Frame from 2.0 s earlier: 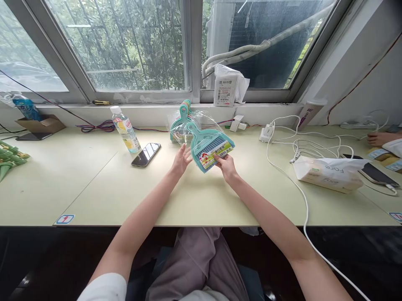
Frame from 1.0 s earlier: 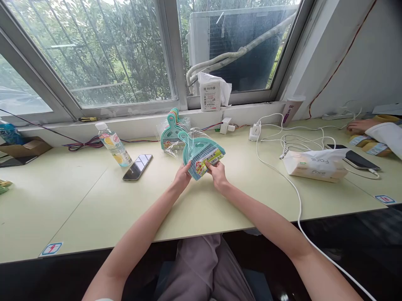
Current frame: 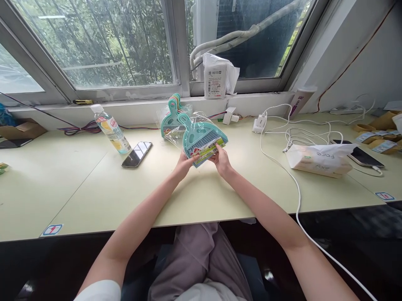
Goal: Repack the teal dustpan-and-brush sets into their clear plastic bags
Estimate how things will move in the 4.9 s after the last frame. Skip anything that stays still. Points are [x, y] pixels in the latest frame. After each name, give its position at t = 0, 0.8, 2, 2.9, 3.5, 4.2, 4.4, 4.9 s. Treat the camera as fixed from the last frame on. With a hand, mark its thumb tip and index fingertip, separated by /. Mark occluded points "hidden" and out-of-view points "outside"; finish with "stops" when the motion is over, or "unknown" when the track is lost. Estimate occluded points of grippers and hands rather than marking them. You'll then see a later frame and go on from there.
left hand: [201, 156]/[198, 146] [199, 157]/[195, 142] [194, 148]/[194, 143] [197, 150]/[196, 144] stops
right hand: [215, 143]/[212, 145] [220, 138]/[216, 142] [208, 148]/[209, 143] [209, 147]/[209, 144] [210, 147]/[210, 144] [207, 151]/[210, 145] [208, 148]/[210, 145] [210, 146]/[210, 145]

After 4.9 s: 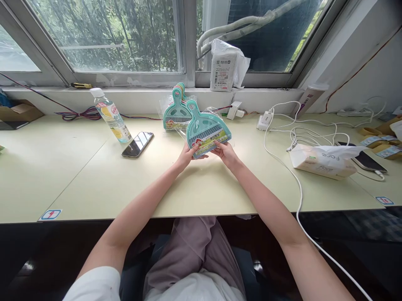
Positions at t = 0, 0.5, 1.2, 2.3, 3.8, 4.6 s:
teal dustpan: [207, 131] [203, 133] [195, 139] [202, 138] [204, 138] [207, 136]
small teal hand brush: [204, 128] [201, 130] [194, 136] [200, 135] [202, 135] [206, 134]
colorful paper label card: [209, 142] [205, 142] [197, 144] [203, 145] [205, 145] [208, 146]
clear plastic bag: [207, 132] [202, 137] [193, 141] [200, 139] [202, 139] [206, 137]
left hand: [201, 145]/[200, 138] [195, 143]/[195, 139] [187, 145]/[187, 142] [192, 147]/[196, 147] [198, 155]/[201, 149] [199, 149]/[189, 133]
right hand: [213, 140]/[213, 139] [221, 135]/[217, 141] [218, 143]/[213, 141] stops

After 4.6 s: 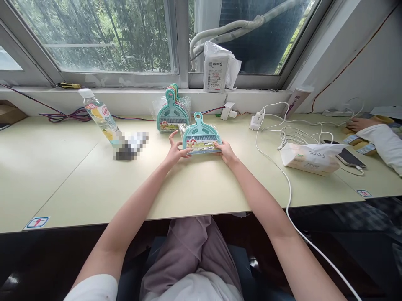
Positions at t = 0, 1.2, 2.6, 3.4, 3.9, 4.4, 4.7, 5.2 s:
teal dustpan: [201, 137] [199, 133] [172, 121] stops
small teal hand brush: [200, 135] [199, 129] [172, 118] stops
colorful paper label card: [202, 146] [199, 143] [173, 132] [171, 128] stops
clear plastic bag: [200, 138] [198, 133] [172, 120] stops
left hand: [193, 150]/[183, 134] [188, 142]/[188, 137] [160, 133]/[160, 133] [158, 131]/[155, 130] [150, 134]/[149, 128] [159, 145]/[161, 146] [160, 145]/[164, 146] [156, 141]/[160, 135]
right hand: [212, 142]/[213, 142] [210, 141]/[212, 138] [187, 131]/[187, 130] [187, 126]/[191, 126] [193, 139]/[191, 135] [196, 155]/[192, 158] [197, 155]/[193, 157] [195, 148]/[192, 149]

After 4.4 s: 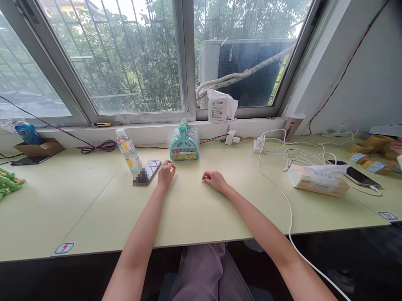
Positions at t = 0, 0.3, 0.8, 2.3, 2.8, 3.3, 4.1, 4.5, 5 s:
teal dustpan: [184, 147] [184, 147] [184, 147] [187, 162] [202, 173] [202, 163] [205, 169] [211, 166] [209, 168]
small teal hand brush: [184, 145] [184, 145] [184, 145] [186, 159] [199, 169] [199, 161] [201, 167] [207, 163] [205, 166]
colorful paper label card: [184, 155] [184, 155] [184, 155] [189, 169] [205, 181] [207, 169] [213, 169] [220, 165] [218, 167]
clear plastic bag: [184, 145] [184, 145] [184, 145] [187, 161] [202, 176] [199, 163] [189, 165] [161, 168] [157, 167]
left hand: [173, 169]/[175, 170] [174, 169]/[177, 170] [171, 166]/[174, 161] [173, 161]/[171, 161] [192, 171]/[190, 165] [189, 165]/[183, 158] [178, 162]/[172, 166] [142, 164]/[137, 164] [205, 171]/[204, 168]
right hand: [207, 178]/[204, 181] [208, 178]/[204, 180] [206, 171]/[203, 172] [203, 162]/[204, 157] [212, 173]/[212, 167] [212, 168]/[212, 173] [215, 167]/[215, 165] [222, 164]/[221, 163] [220, 165]/[218, 164]

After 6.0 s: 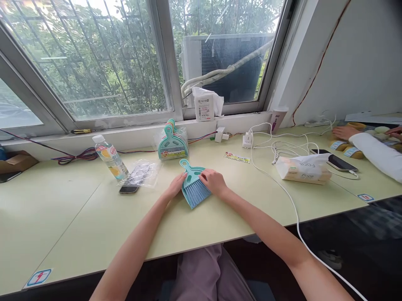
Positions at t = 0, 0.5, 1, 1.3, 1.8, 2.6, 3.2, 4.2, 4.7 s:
teal dustpan: [196, 186] [205, 192] [190, 179] [190, 182] [191, 182] [191, 182] [191, 182] [214, 188] [213, 189]
small teal hand brush: [194, 182] [200, 189] [230, 165] [221, 175] [223, 173] [223, 173] [224, 174] [211, 188] [210, 189]
left hand: [188, 172]/[191, 175] [193, 173]/[196, 179] [178, 168]/[181, 172] [177, 173]/[177, 176] [170, 169]/[175, 173] [171, 172]/[175, 175] [172, 172]/[175, 176] [196, 180]/[197, 188] [188, 180]/[195, 180]
right hand: [200, 175]/[201, 179] [199, 175]/[202, 179] [228, 154]/[220, 162] [224, 164]/[223, 169] [235, 156]/[233, 157] [236, 157]/[233, 158] [217, 169]/[218, 168] [205, 180]/[203, 176] [202, 183]/[199, 179]

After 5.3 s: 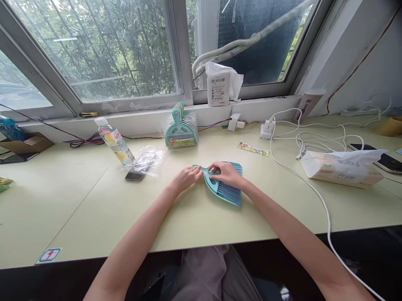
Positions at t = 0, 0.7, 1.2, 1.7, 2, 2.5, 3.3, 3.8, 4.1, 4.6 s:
teal dustpan: [223, 181] [214, 169] [201, 160] [199, 159] [202, 160] [205, 160] [204, 155] [207, 159] [207, 158] [211, 157]
small teal hand brush: [220, 181] [211, 167] [199, 157] [197, 157] [199, 157] [202, 157] [200, 152] [203, 156] [203, 156] [207, 155]
colorful paper label card: [253, 150] [253, 150] [242, 155] [235, 158] [234, 159] [210, 164] [214, 161] [215, 164] [215, 163] [218, 160]
left hand: [195, 174]/[201, 175] [208, 173]/[209, 166] [189, 158]/[192, 158] [188, 157]/[191, 157] [192, 159]/[195, 157] [197, 161]/[199, 157] [202, 169]/[198, 158] [204, 172]/[201, 161] [198, 162]/[198, 156] [170, 163]/[173, 162]
right hand: [211, 177]/[209, 173] [220, 156]/[217, 153] [237, 152]/[236, 152] [228, 164]/[228, 161] [233, 155]/[228, 154] [198, 170]/[204, 154] [217, 155]/[217, 149] [214, 163]/[217, 154] [214, 163]/[218, 155] [218, 162]/[221, 155]

